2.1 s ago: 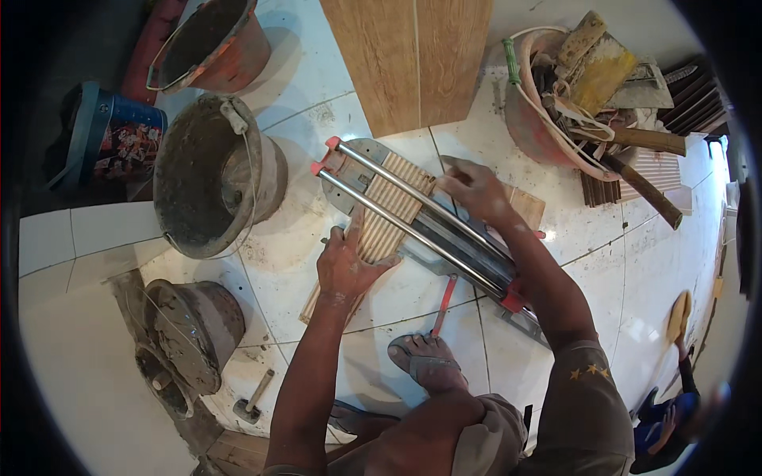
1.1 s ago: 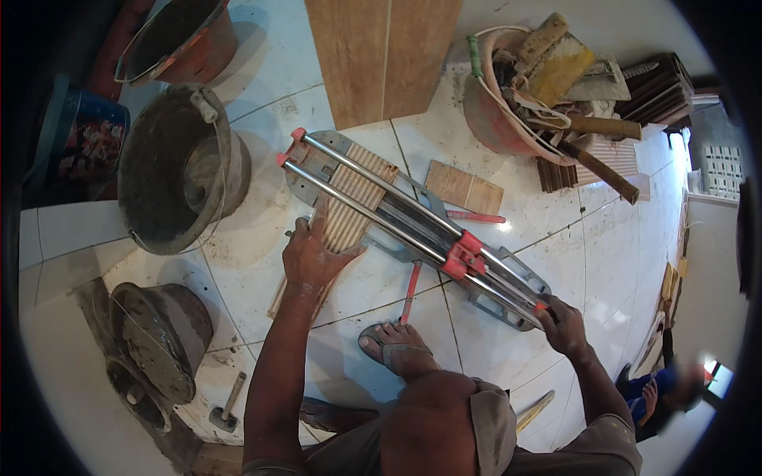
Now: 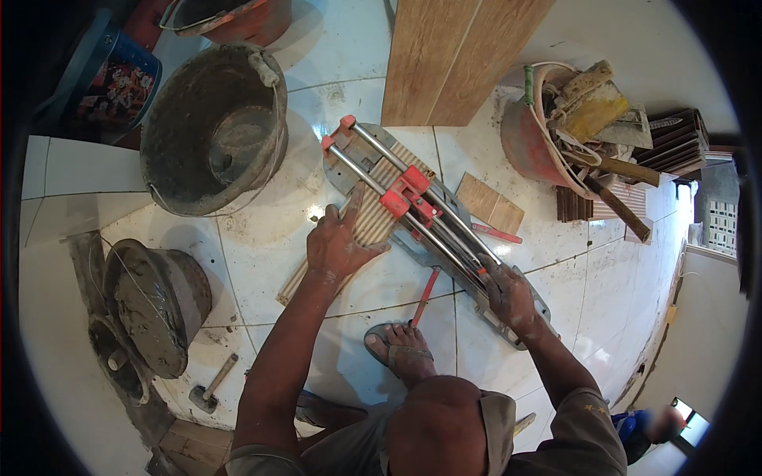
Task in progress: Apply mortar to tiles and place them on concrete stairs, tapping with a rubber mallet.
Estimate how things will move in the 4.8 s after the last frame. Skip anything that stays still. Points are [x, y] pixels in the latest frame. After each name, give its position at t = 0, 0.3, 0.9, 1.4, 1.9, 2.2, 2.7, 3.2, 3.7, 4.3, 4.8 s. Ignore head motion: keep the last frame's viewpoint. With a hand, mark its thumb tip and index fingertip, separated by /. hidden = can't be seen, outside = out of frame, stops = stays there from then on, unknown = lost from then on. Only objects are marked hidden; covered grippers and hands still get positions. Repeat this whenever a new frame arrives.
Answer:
ribbed wood-look tile: [354, 232] [355, 230] [353, 235] [358, 230] [356, 228] [359, 227] [354, 228] [355, 229] [357, 230] [355, 225] [330, 265]
tile cutter's red sliding carriage with lever handle: [406, 193] [407, 192] [349, 142] [349, 141] [353, 142] [354, 142] [349, 143] [352, 141] [351, 142] [420, 202] [470, 253]
left hand: [384, 250]/[358, 187] [384, 250]/[360, 188] [384, 249]/[361, 186] [385, 250]/[356, 185] [385, 248]/[336, 180] [386, 248]/[338, 179] [386, 249]/[338, 179] [385, 249]/[339, 178] [386, 247]/[340, 177] [385, 249]/[340, 179] [366, 274]/[313, 208]
right hand: [486, 280]/[483, 254] [489, 279]/[485, 255] [445, 229]/[446, 213] [440, 238]/[453, 204] [455, 248]/[457, 204] [454, 240]/[459, 208] [448, 236]/[453, 215] [448, 239]/[461, 228] [448, 237]/[463, 231] [506, 292]/[512, 283] [512, 282]/[521, 272]

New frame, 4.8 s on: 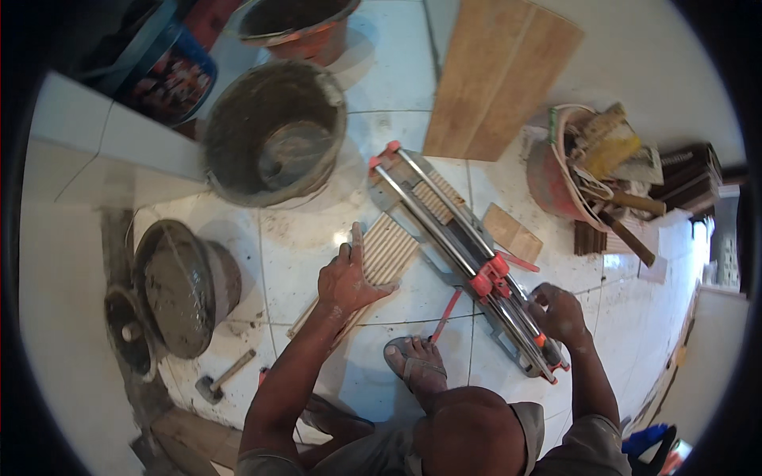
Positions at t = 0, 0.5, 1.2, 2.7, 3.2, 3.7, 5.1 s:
ribbed wood-look tile: [361, 277] [305, 328] [150, 395] [213, 475] [184, 454] [195, 453] [150, 427]
wooden-handled trowel: [129, 332] [129, 332] hidden [99, 334] [226, 445] [199, 419] [132, 366]
left hand: [392, 290]/[351, 223] [339, 335]/[270, 281] [180, 415]/[136, 383] outside/[192, 471] [174, 466]/[164, 435] [182, 466]/[175, 436] [104, 403]/[129, 378]
right hand: [526, 308]/[536, 299] [382, 317]/[383, 300] [224, 446]/[224, 422] [107, 328]/[107, 313] outside [241, 457]/[244, 436] [173, 373]/[140, 344]

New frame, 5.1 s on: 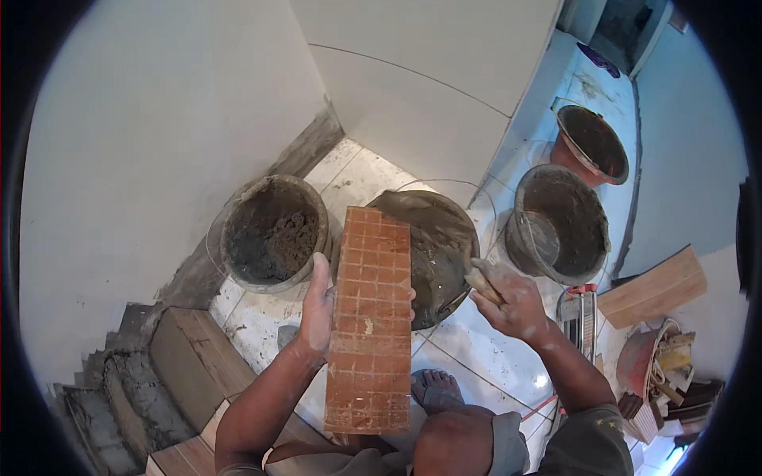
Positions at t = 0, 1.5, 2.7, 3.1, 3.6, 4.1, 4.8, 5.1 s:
ribbed wood-look tile: [371, 321] [329, 269] [311, 284] [289, 287] [281, 304] [349, 321] [284, 323] [190, 363]
wooden-handled trowel: [464, 269] [449, 325] [413, 333] [458, 327] [419, 303] [366, 260] [461, 250] [390, 291]
left hand: [313, 252]/[394, 266] [272, 235]/[317, 219] [248, 246]/[288, 229] [219, 265]/[252, 242] [221, 290]/[263, 259] [292, 286]/[350, 274] [236, 313]/[284, 287] [158, 362]/[191, 334]
right hand: [475, 300]/[477, 262] [516, 330]/[526, 335] [476, 340]/[457, 324] [509, 322]/[490, 311] [477, 352]/[475, 316] [431, 281]/[446, 266] [507, 287]/[498, 258] [417, 300]/[410, 259]

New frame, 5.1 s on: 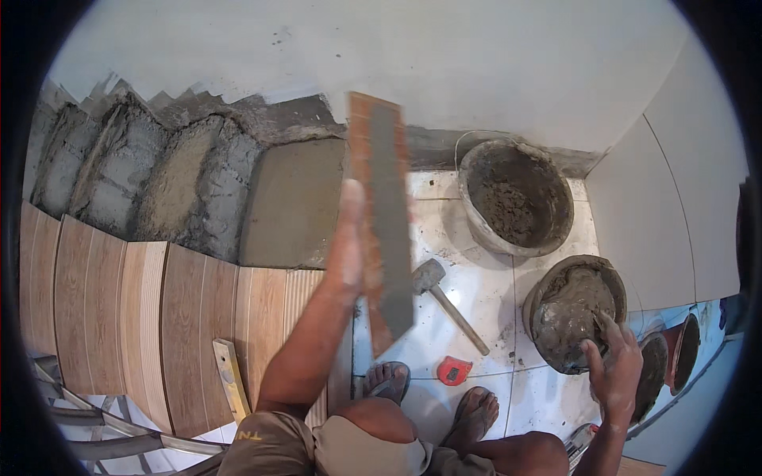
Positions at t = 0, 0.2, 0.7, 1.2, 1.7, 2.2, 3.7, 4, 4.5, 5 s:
ribbed wood-look tile: [381, 220] [310, 205] [314, 197] [264, 202] [423, 247] [511, 291] [572, 332] [562, 340] [568, 322] [564, 295]
wooden-handled trowel: [602, 333] [606, 390] [606, 390] [618, 362] [624, 341] [594, 370] [650, 336] [630, 316] [601, 349] [579, 411]
left hand: [347, 183]/[405, 196] [297, 159]/[318, 170] [336, 171]/[295, 161] [303, 171]/[305, 163] [406, 171]/[456, 195] [496, 224]/[541, 250] [579, 266]/[598, 295] [579, 275]/[587, 301] [579, 250]/[586, 268] [560, 226]/[577, 240]
right hand: [589, 350]/[608, 321] [536, 332]/[551, 300] [464, 366]/[466, 341] [572, 340]/[591, 317] [616, 371]/[622, 369] [590, 386]/[576, 390] [617, 375]/[630, 363] [604, 365]/[621, 341] [589, 395]/[603, 371] [586, 429]/[597, 416]

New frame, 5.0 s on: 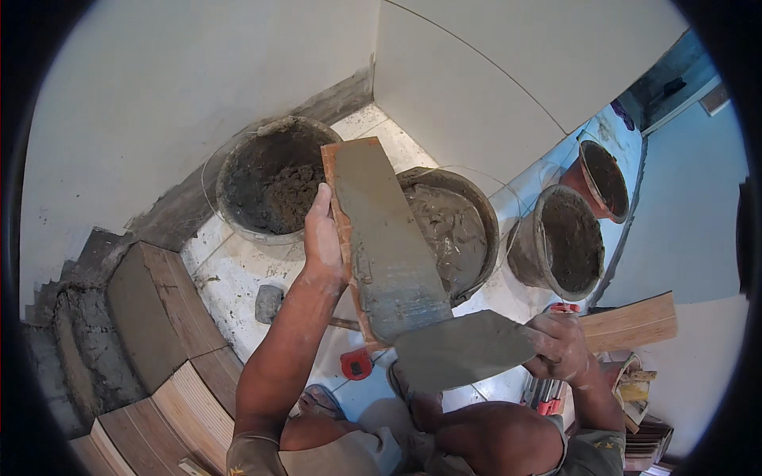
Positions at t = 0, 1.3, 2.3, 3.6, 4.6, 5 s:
ribbed wood-look tile: [383, 242] [438, 274] [357, 179] [144, 319] [149, 308] [149, 309]
wooden-handled trowel: [486, 347] [537, 212] [518, 242] [440, 282] [432, 279] [432, 279]
left hand: [323, 184]/[361, 178] [361, 214]/[403, 211] [275, 147]/[310, 131] [150, 285]/[130, 289] [158, 277]/[135, 282] [159, 274]/[135, 280]
right hand: [519, 348]/[519, 333] [523, 269]/[530, 250] [520, 304]/[521, 281] [493, 294]/[507, 265] [501, 269]/[514, 247] [510, 255]/[522, 236]

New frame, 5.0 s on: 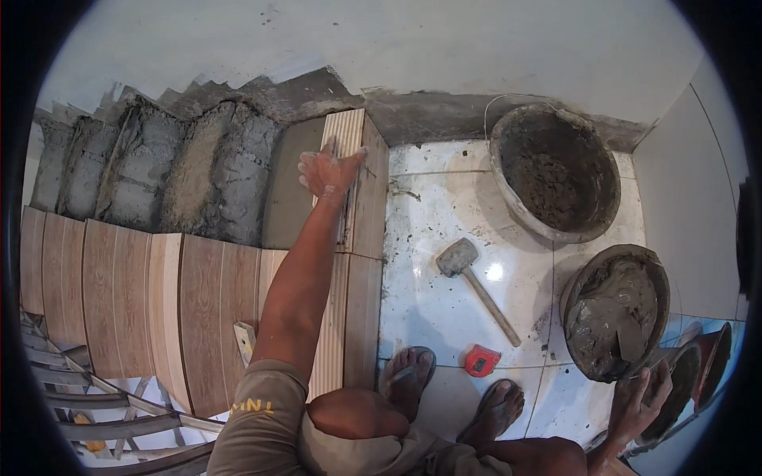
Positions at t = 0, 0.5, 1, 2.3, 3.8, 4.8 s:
ribbed wood-look tile: [338, 178] [339, 177] [333, 178] [298, 182] [303, 191] [303, 191]
rubber mallet: [473, 282] [473, 282] [476, 277] [350, 67] [339, 119] [340, 172]
left hand: [364, 154]/[330, 140] [366, 153]/[329, 140] [364, 216]/[340, 187] [372, 227]/[339, 194] [331, 238]/[318, 211] [322, 255]/[315, 223]
right hand: [650, 372]/[663, 364] [597, 382]/[607, 366] [476, 303]/[488, 291] [305, 94]/[320, 93] [295, 149]/[309, 139] [300, 211]/[274, 187]

